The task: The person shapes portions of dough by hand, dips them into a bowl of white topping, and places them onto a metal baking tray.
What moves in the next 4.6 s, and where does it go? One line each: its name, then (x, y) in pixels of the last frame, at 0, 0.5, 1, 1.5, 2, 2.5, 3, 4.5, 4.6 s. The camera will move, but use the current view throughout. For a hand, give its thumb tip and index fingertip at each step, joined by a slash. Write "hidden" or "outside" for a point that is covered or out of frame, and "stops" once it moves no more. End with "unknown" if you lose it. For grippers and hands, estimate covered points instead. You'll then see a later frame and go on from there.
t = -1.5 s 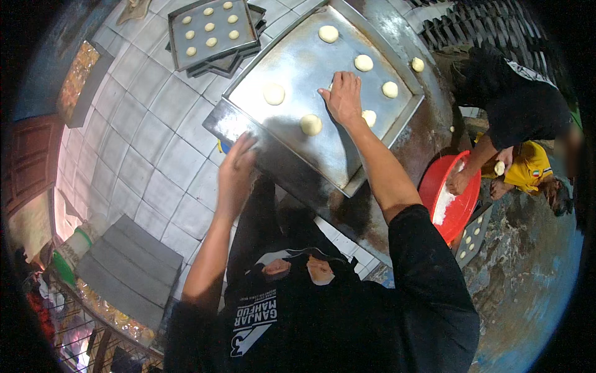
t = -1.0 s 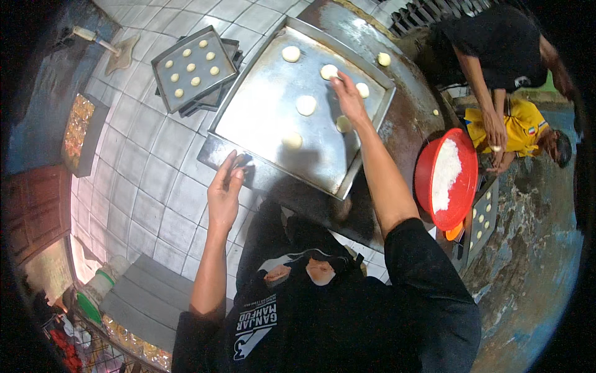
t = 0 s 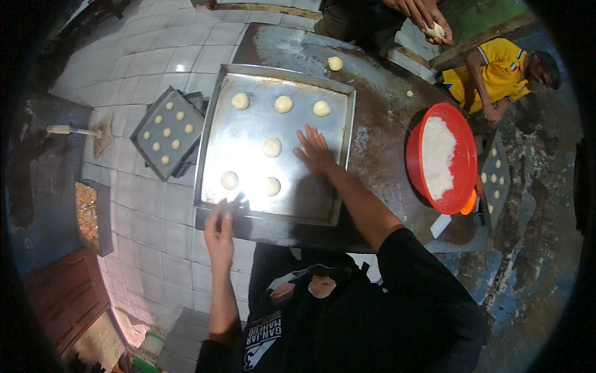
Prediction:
dough ball: (335, 63) (335, 64) (332, 166) (402, 198) (407, 190) (432, 168) (418, 173) (392, 232) (390, 232)
left hand: (228, 215)/(224, 203) (234, 214)/(232, 205) (318, 156)/(323, 155) (385, 185)/(378, 174) (412, 202)/(402, 178) (426, 173)/(427, 157) (418, 182)/(411, 165) (396, 222)/(385, 202) (395, 219)/(385, 201)
right hand: (297, 149)/(303, 129) (344, 65)/(348, 58) (326, 174)/(330, 156) (406, 195)/(404, 184) (416, 151)/(416, 145) (436, 163)/(434, 161) (435, 152)/(439, 139) (398, 224)/(393, 207) (397, 222)/(395, 203)

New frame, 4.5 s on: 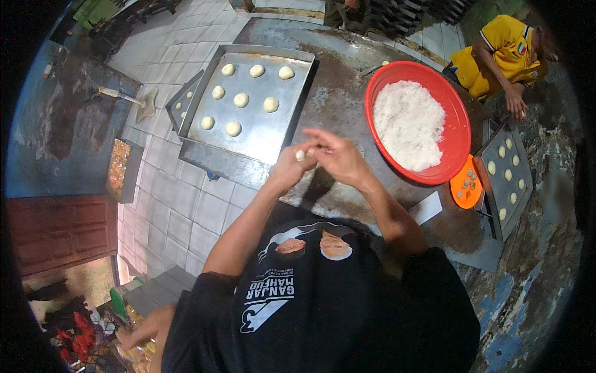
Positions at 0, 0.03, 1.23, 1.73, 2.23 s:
dough ball: (301, 155) (296, 153) (242, 128) stops
large square metal baking tray: (247, 102) (247, 102) (247, 102) (252, 104) (232, 114)
left hand: (320, 156)/(317, 140) (314, 150)/(314, 138) (201, 148)/(196, 147) (262, 157)/(269, 168) (214, 169)/(218, 167)
right hand: (314, 152)/(311, 135) (312, 149)/(313, 132) (268, 120)/(275, 109) (352, 163)/(357, 153) (409, 137)/(410, 131)

